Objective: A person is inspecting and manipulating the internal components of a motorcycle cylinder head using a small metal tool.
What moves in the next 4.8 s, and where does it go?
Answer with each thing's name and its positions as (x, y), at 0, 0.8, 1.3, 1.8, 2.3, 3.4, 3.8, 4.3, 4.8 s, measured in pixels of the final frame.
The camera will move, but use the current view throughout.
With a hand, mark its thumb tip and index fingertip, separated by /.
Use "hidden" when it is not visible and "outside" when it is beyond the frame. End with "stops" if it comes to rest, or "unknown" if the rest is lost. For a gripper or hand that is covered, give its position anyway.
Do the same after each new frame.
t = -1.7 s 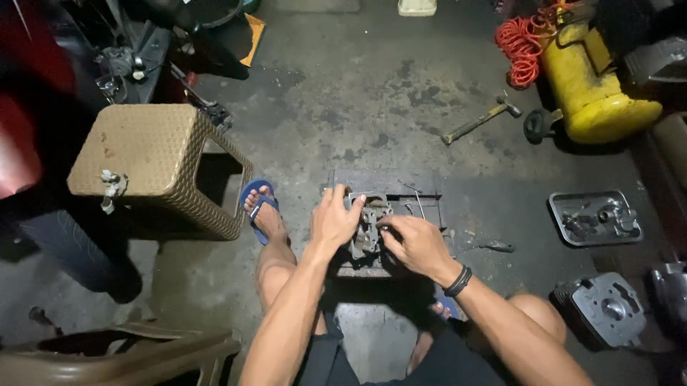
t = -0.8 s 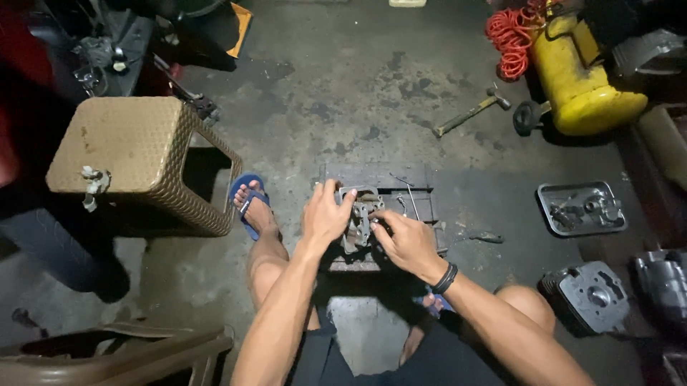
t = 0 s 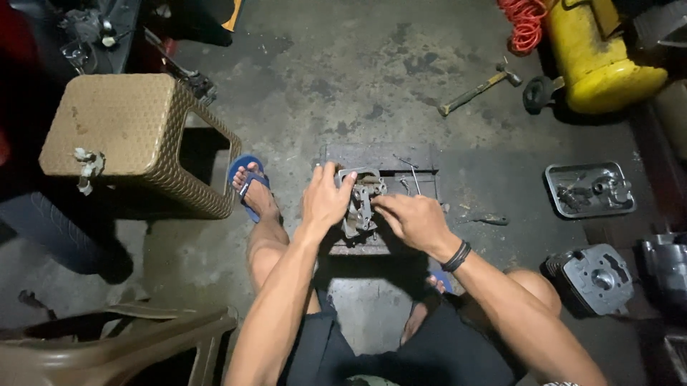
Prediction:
small thin metal tool: (375, 204) (376, 204) (374, 203) (373, 201) (377, 198) (378, 195) (379, 194) (379, 194) (417, 186)
right hand: (378, 211)/(375, 203) (381, 211)/(375, 202) (388, 206)/(374, 195) (381, 215)/(370, 208) (383, 206)/(377, 199) (383, 203)/(379, 194) (385, 205)/(374, 195) (386, 202)/(381, 192) (432, 179)/(429, 176)

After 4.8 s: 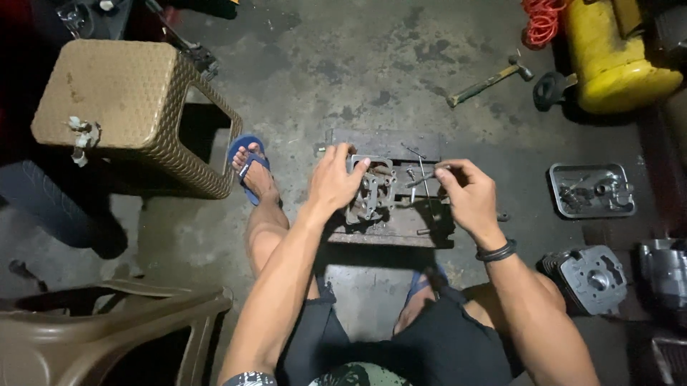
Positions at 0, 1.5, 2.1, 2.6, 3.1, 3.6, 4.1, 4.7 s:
grey metal cylinder head with rocker mounts: (369, 191) (371, 193) (369, 193) (367, 191) (364, 183) (362, 176) (362, 174) (372, 173)
small thin metal tool: (426, 177) (392, 183) (389, 182) (466, 148) (445, 153) (421, 182) (383, 194) (392, 188)
left hand: (368, 165)/(353, 155) (372, 165)/(355, 156) (372, 165)/(355, 155) (364, 163)/(350, 154) (352, 153)/(340, 156) (345, 144)/(333, 154) (346, 144)/(333, 152) (355, 152)/(343, 155)
right hand: (442, 171)/(439, 167) (392, 190)/(395, 183) (388, 189)/(395, 187) (484, 147)/(482, 144) (459, 160)/(458, 149) (432, 181)/(428, 175) (396, 201)/(402, 203) (406, 195)/(413, 200)

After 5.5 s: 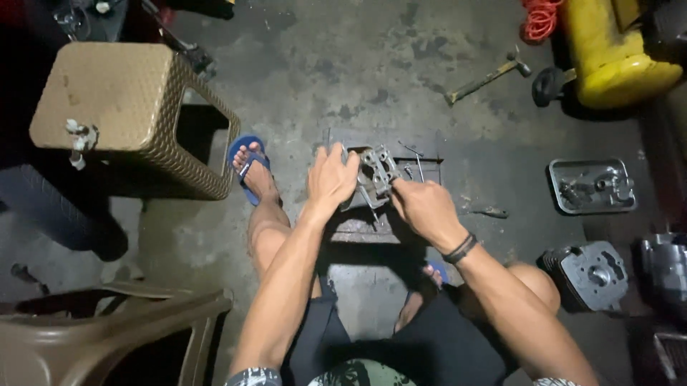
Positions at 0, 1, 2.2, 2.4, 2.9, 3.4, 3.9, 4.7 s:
grey metal cylinder head with rocker mounts: (372, 177) (356, 187) (351, 187) (351, 186) (352, 187) (357, 188) (354, 186) (349, 188)
small thin metal tool: (391, 190) (377, 209) (373, 205) (373, 201) (374, 200) (378, 211) (424, 211) (423, 186)
left hand: (357, 155)/(345, 161) (336, 165)/(335, 161) (323, 172)/(330, 168) (322, 172)/(329, 169) (324, 172)/(329, 168) (330, 171)/(336, 165) (329, 170)/(332, 169) (329, 161)/(317, 150)
right hand: (395, 196)/(400, 198) (382, 218)/(385, 223) (374, 212)/(379, 216) (372, 207)/(377, 213) (374, 207)/(377, 210) (381, 221)/(387, 221) (429, 218)/(428, 207) (432, 187)/(432, 183)

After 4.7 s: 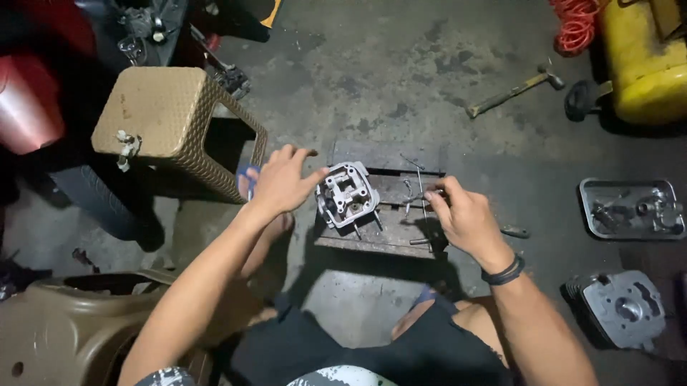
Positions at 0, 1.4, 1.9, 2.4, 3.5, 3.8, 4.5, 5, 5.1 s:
grey metal cylinder head with rocker mounts: (347, 196) (379, 197) (379, 194) (390, 205) (384, 206) (394, 211) (374, 208) (367, 202) (366, 202)
small thin metal tool: (423, 195) (474, 187) (457, 175) (425, 170) hidden hidden (425, 175) (440, 181) (438, 183)
left hand: (325, 170)/(314, 157) (382, 229)/(357, 177) (387, 224)/(358, 179) (406, 250)/(368, 202) (352, 236)/(333, 171) (370, 202)/(341, 169) (371, 192)/(338, 164) (367, 196)/(342, 159) (366, 193)/(341, 156)
right hand: (431, 196)/(432, 191) (499, 183)/(491, 181) (465, 183)/(471, 169) (436, 181)/(437, 173) (418, 176)/(414, 176) (419, 179)/(419, 181) (424, 180)/(430, 172) (447, 178)/(444, 173) (437, 185)/(437, 177)

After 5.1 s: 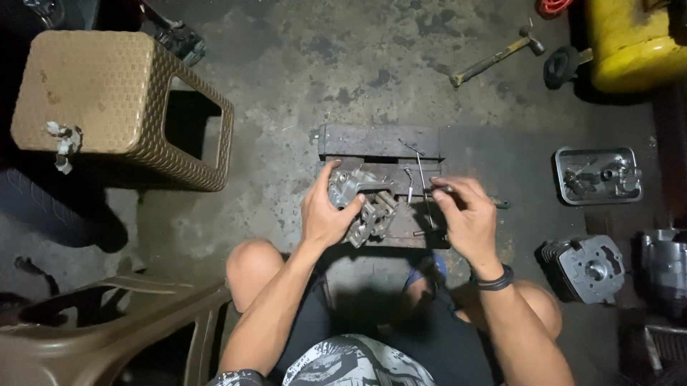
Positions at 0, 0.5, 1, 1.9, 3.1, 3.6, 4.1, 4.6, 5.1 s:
small thin metal tool: (436, 190) (401, 198) (393, 197) (408, 193) (426, 199) (404, 189) (396, 194) (394, 189) (400, 182)
right hand: (435, 192)/(435, 184) (399, 204)/(399, 195) (393, 201)/(393, 194) (401, 196)/(409, 193) (428, 208)/(428, 197) (405, 191)/(403, 182) (396, 197)/(393, 190) (394, 197)/(393, 187) (398, 191)/(397, 179)

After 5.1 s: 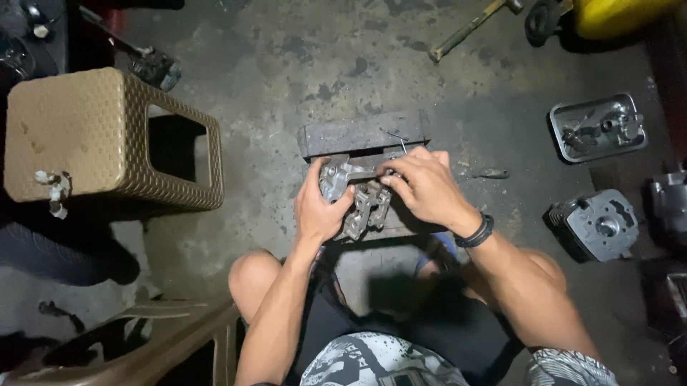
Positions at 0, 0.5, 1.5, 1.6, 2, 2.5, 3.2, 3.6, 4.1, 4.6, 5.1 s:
small thin metal tool: (385, 174) (381, 175) (380, 170) (380, 172) (380, 169) (404, 171) (403, 184) (381, 183) stops
right hand: (384, 183)/(382, 171) (383, 181)/(379, 169) (381, 175)/(377, 163) (381, 177)/(376, 166) (383, 174)/(376, 162) (396, 174)/(390, 162) (398, 187)/(402, 178) (382, 186)/(388, 181) stops

